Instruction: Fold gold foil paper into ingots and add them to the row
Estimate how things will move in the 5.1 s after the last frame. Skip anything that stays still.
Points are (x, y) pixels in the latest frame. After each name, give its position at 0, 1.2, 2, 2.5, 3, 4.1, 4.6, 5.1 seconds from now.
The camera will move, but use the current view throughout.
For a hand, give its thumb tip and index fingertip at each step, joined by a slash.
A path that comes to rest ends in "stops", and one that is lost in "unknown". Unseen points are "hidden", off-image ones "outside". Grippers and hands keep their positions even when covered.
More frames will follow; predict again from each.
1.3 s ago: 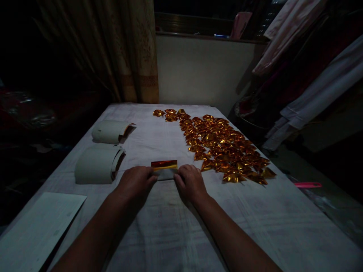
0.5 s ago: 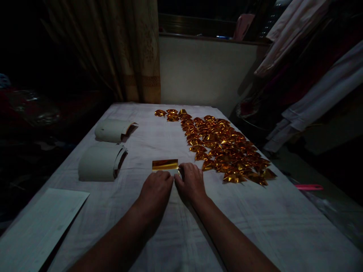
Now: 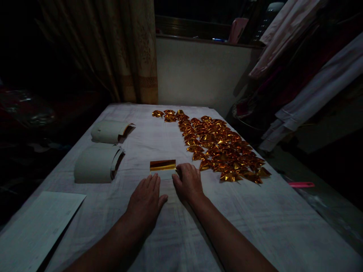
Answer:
gold foil paper sheet with grey backing: (163, 169) (162, 168) (166, 164) (167, 173) (167, 176) (162, 174) (163, 170) (161, 170)
left hand: (164, 195)/(161, 180) (152, 179)/(149, 180) (152, 177)/(150, 162) (155, 174)/(154, 169) (155, 177)/(159, 172) (161, 187)/(163, 178) (154, 174)/(156, 169) (168, 193)/(172, 177)
right hand: (177, 174)/(177, 171) (174, 175)/(173, 171) (177, 173)/(173, 171) (180, 167)/(180, 166) (178, 170)/(178, 159) (174, 184)/(170, 180) (175, 173)/(173, 173) (175, 172)/(174, 174)

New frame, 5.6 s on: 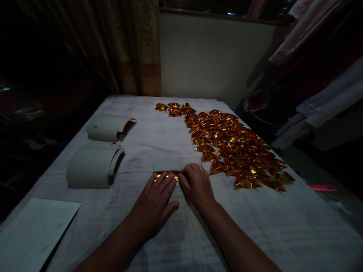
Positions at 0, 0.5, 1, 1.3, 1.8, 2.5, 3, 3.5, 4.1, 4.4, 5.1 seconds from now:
gold foil paper sheet with grey backing: (167, 172) (167, 171) (167, 171) (168, 171) (167, 171) (166, 171) (166, 172) (172, 179) (172, 182) stops
left hand: (175, 201)/(178, 180) (174, 201)/(176, 180) (176, 201)/(177, 179) (175, 201)/(176, 180) (172, 201)/(171, 179) (166, 207)/(162, 181) (156, 183)/(157, 173) (164, 193)/(170, 186) (165, 197)/(173, 190) (162, 199)/(173, 192) (160, 203)/(166, 204)
right hand: (181, 174)/(182, 176) (180, 172)/(182, 175) (180, 172)/(182, 174) (186, 171)/(182, 167) (174, 190)/(174, 173) (172, 193)/(173, 173) (177, 191)/(177, 172) (185, 187)/(183, 175) (176, 197)/(173, 177) (172, 208)/(168, 184) (170, 190)/(176, 178)

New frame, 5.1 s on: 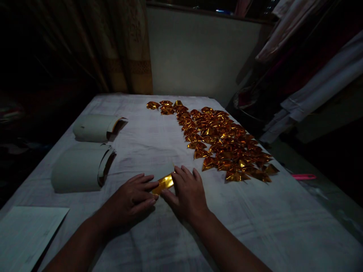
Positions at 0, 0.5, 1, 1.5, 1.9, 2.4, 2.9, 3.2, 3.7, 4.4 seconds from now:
left hand: (153, 202)/(160, 202) (151, 199)/(154, 202) (151, 198)/(157, 192) (155, 194)/(159, 190) (153, 188)/(155, 188) (154, 184)/(151, 187) (154, 181)/(150, 187) (153, 182)/(150, 186) (151, 182)/(150, 184) (149, 183)/(150, 184)
right hand: (163, 188)/(169, 175) (182, 178)/(174, 174) (171, 195)/(163, 190) (161, 196)/(158, 188) (163, 188)/(161, 189) (162, 182)/(160, 185) (163, 182)/(163, 183) (163, 182)/(163, 183) (158, 183)/(160, 184) (161, 184)/(162, 184)

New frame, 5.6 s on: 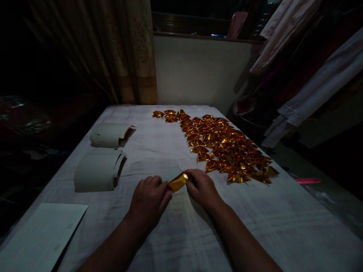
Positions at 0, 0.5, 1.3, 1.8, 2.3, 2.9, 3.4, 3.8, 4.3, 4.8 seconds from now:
gold foil paper sheet with grey backing: (177, 182) (173, 184) (172, 182) (170, 179) stops
left hand: (168, 190)/(168, 187) (163, 185)/(164, 187) (163, 188)/(168, 188) (165, 194)/(174, 188) (167, 194)/(177, 186) (167, 195)/(175, 187) (168, 196)/(175, 187) (167, 196)/(174, 190) stops
right hand: (190, 182)/(183, 174) (190, 188)/(181, 181) (177, 187)/(174, 185) (179, 186)/(178, 186) (179, 182)/(181, 186) (180, 182)/(181, 185) (178, 181)/(180, 182) (181, 181)/(180, 181) (176, 177)/(179, 180) (177, 186)/(173, 186)

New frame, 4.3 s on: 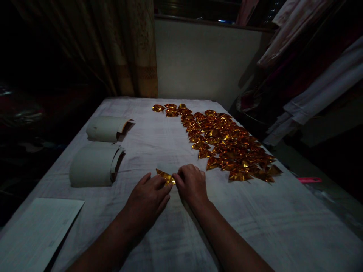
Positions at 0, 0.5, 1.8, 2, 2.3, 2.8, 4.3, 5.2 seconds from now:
left hand: (166, 194)/(174, 187) (167, 189)/(172, 187) (159, 183)/(163, 178) (159, 184)/(162, 180) (161, 184)/(161, 185) (160, 180)/(160, 176) (158, 182)/(163, 177) (161, 196)/(164, 178)
right hand: (176, 174)/(179, 177) (176, 183)/(172, 183) (171, 186)/(171, 182) (171, 184)/(171, 182) (172, 181)/(172, 183) (177, 175)/(177, 176) (167, 188)/(169, 170) (170, 188)/(171, 170)

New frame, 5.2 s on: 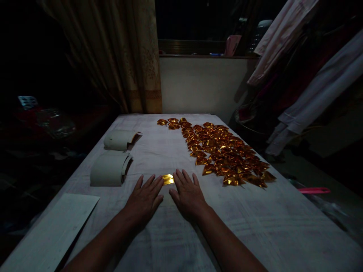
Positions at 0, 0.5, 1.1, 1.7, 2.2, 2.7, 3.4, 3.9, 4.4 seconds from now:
left hand: (162, 196)/(166, 181) (158, 195)/(164, 181) (168, 182)/(169, 175) (172, 182)/(175, 173) (171, 182)/(176, 173) (172, 182)/(176, 174) (174, 189)/(176, 192) (165, 189)/(166, 193) (165, 193)/(168, 195)
right hand: (170, 189)/(172, 175) (163, 196)/(162, 179) (174, 192)/(175, 177) (176, 191)/(175, 177) (177, 191)/(175, 177) (183, 188)/(177, 176) (184, 186)/(175, 178) (177, 197)/(169, 184) (173, 194)/(169, 194)

